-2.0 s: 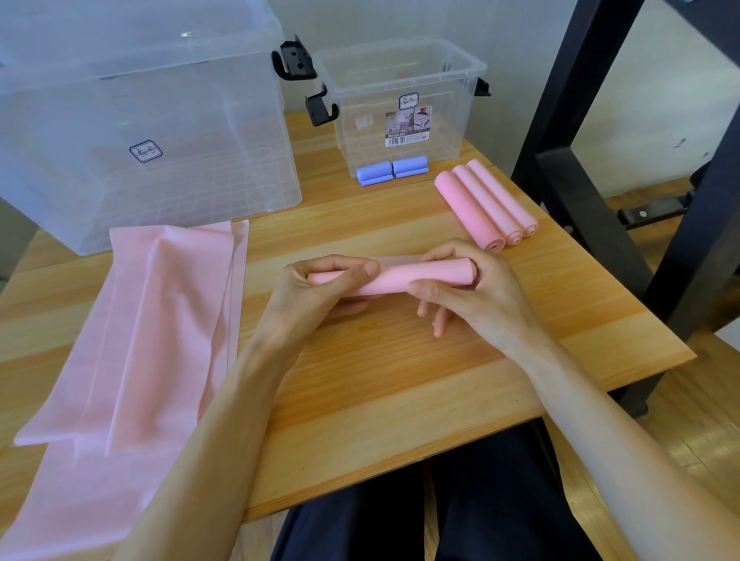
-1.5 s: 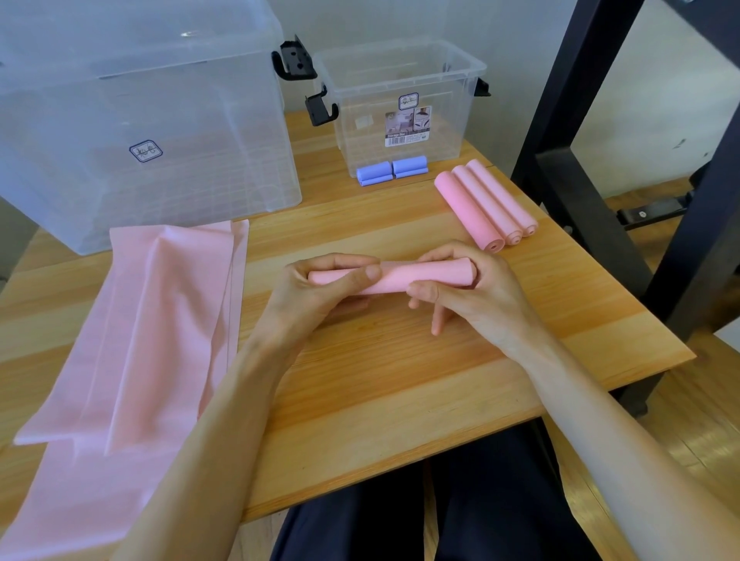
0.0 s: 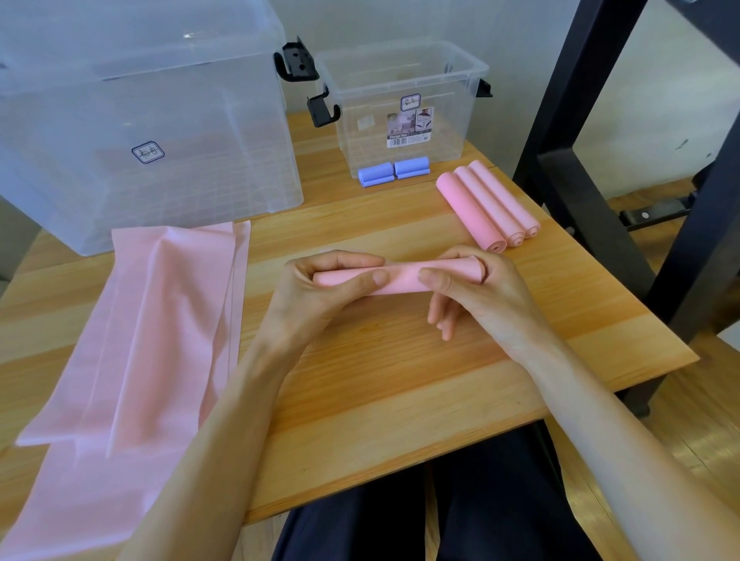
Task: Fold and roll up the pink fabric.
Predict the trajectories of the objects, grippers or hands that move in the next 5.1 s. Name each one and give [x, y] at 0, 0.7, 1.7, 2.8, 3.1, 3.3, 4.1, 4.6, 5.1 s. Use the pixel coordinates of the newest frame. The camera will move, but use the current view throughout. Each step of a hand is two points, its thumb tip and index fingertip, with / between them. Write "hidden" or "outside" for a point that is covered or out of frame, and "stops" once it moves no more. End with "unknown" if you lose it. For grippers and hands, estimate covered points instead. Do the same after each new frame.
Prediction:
rolled pink fabric: [399, 278] [394, 277] [400, 266] [445, 227] [452, 222] [454, 224] [454, 218] stops
left hand: [386, 273]/[384, 261] [379, 270]/[382, 270] [372, 264]/[363, 225] [430, 186]/[417, 178] [436, 168]/[429, 167] [432, 177]/[431, 171] [445, 193]/[426, 167] [394, 226]/[389, 203] [212, 275]/[221, 248]
right hand: [420, 275]/[420, 277] [414, 289]/[419, 263] [432, 270]/[430, 246] [461, 274]/[471, 242] [472, 264]/[474, 237] [478, 261]/[479, 237] [473, 268]/[477, 249] [428, 288]/[430, 268] [288, 346]/[295, 336]

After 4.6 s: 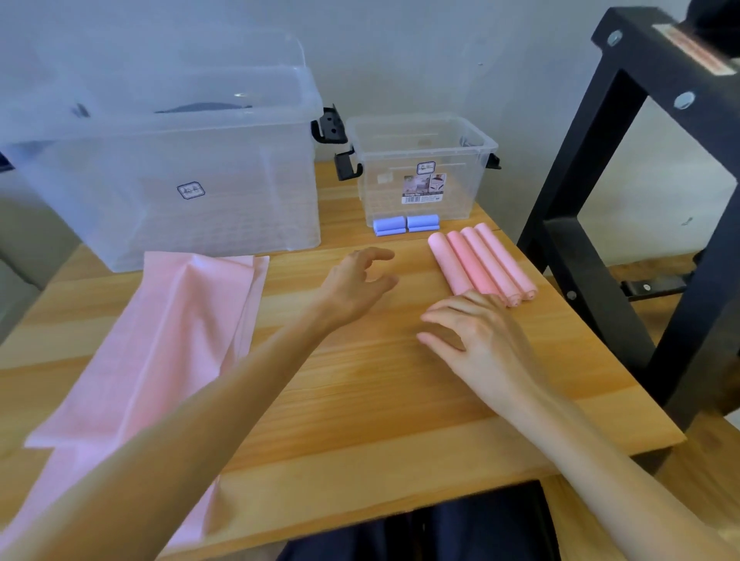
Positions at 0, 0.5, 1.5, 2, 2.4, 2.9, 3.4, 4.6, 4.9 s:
long pink fabric strip: [162, 364] [162, 364] [185, 388] [153, 403] [170, 431] [200, 422] [201, 415] [191, 423] [181, 417]
left hand: [396, 276]/[394, 254] [224, 306]/[235, 282] [94, 453]/[84, 456] outside outside [69, 345]/[89, 340] [119, 303]/[125, 310] [92, 292]/[68, 295] [10, 324]/[11, 294]
right hand: [423, 338]/[426, 319] [283, 381]/[291, 372] [164, 458]/[174, 455] [158, 429]/[151, 436] outside [233, 334]/[226, 337] [223, 309]/[234, 308] [218, 302]/[222, 284] [193, 293]/[196, 284]

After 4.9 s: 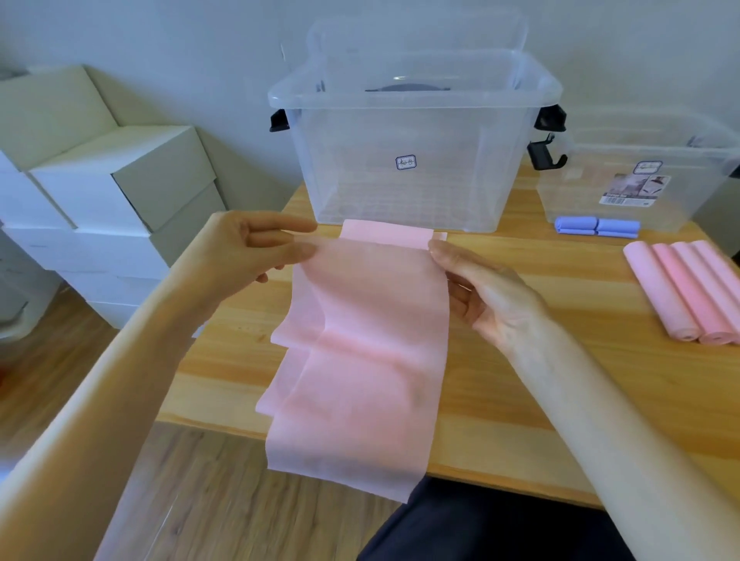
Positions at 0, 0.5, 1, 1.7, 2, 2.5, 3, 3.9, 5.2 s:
long pink fabric strip: [364, 353] [358, 397] [381, 464] [375, 358] [379, 361] [379, 357] [379, 356] [382, 357] [349, 400]
left hand: [311, 245]/[313, 224] [266, 325]/[274, 326] [279, 411]/[287, 404] [330, 287]/[332, 294] [337, 289]/[334, 290] [339, 296]/[336, 290] [344, 294]/[343, 286] [341, 289]/[348, 272] [285, 360]/[291, 377]
right hand: [430, 252]/[426, 245] [450, 352]/[451, 350] [554, 473]/[534, 436] [432, 300]/[433, 301] [427, 293]/[426, 294] [426, 297]/[431, 299] [436, 303]/[440, 308] [448, 305]/[446, 291] [402, 392]/[405, 397]

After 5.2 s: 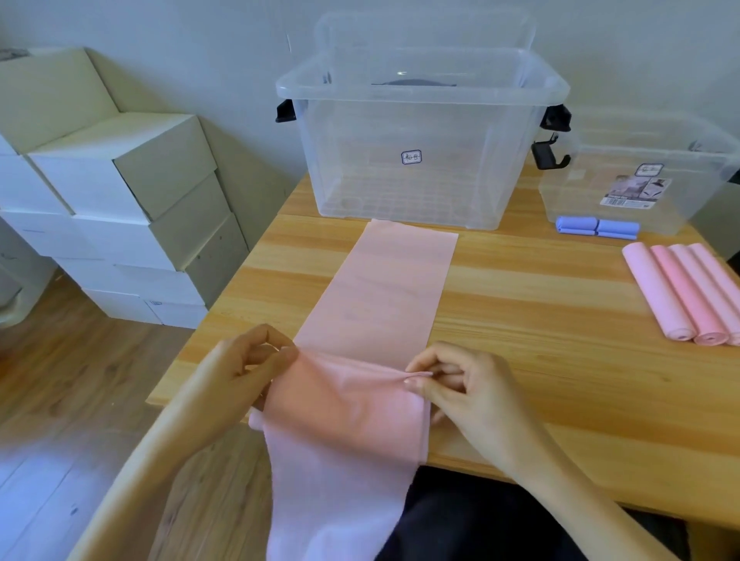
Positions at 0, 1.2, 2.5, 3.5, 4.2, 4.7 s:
long pink fabric strip: [353, 387] [350, 372] hidden [453, 419] [537, 405] outside
left hand: [290, 347]/[296, 364] [282, 316]/[286, 300] unknown
right hand: [405, 381]/[408, 385] [409, 356]/[411, 322] unknown

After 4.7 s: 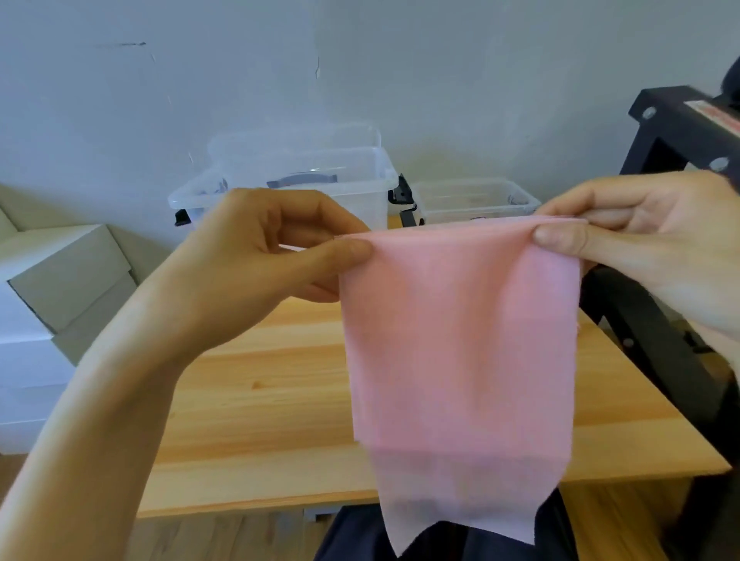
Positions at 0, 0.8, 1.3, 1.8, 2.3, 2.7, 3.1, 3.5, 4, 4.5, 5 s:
long pink fabric strip: [462, 370] [446, 402] [444, 376] [441, 381] [441, 364] [444, 369] [443, 366] stops
left hand: [367, 243]/[374, 247] [386, 298]/[386, 293] [385, 293]/[400, 284] [416, 346]/[418, 326] [437, 460]/[444, 447] [436, 468]/[439, 466] [430, 455]/[435, 455] [419, 447]/[433, 458] [425, 447]/[422, 453] [419, 444]/[421, 446] [420, 443]/[427, 447]
right hand: [540, 235]/[522, 229] [462, 294]/[460, 301] [454, 295]/[449, 283] [434, 331]/[439, 310] [485, 460]/[487, 462] [497, 457]/[498, 470] [497, 444]/[499, 455] [501, 443]/[495, 442] [487, 450]/[486, 455] [484, 445]/[499, 447] [490, 441]/[489, 446]

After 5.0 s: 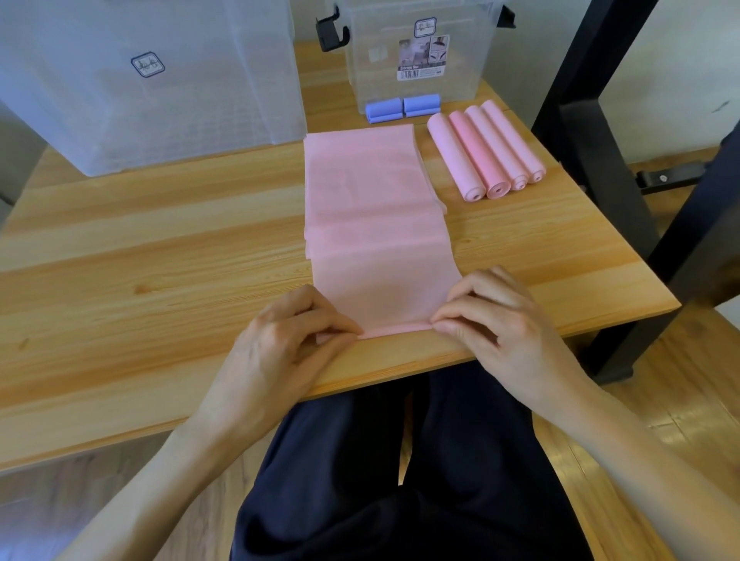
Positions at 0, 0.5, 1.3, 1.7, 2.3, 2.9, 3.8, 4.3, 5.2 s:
long pink fabric strip: [377, 231] [377, 230] [373, 226] [374, 226] [375, 221] [373, 216] [369, 206] [368, 200] [367, 194]
left hand: [352, 333]/[362, 334] [348, 331]/[349, 332] [352, 329]/[353, 331] [342, 325]/[344, 328] [343, 317]/[340, 320] [337, 307]/[338, 307] [329, 277]/[330, 276] [333, 267]/[337, 267] [328, 263]/[329, 253]
right hand: [436, 317]/[435, 321] [436, 321]/[445, 324] [442, 314]/[440, 315] [441, 311]/[448, 316] [438, 311]/[443, 310] [435, 293]/[439, 290] [424, 270]/[434, 272] [420, 258]/[430, 260] [421, 248]/[427, 249]

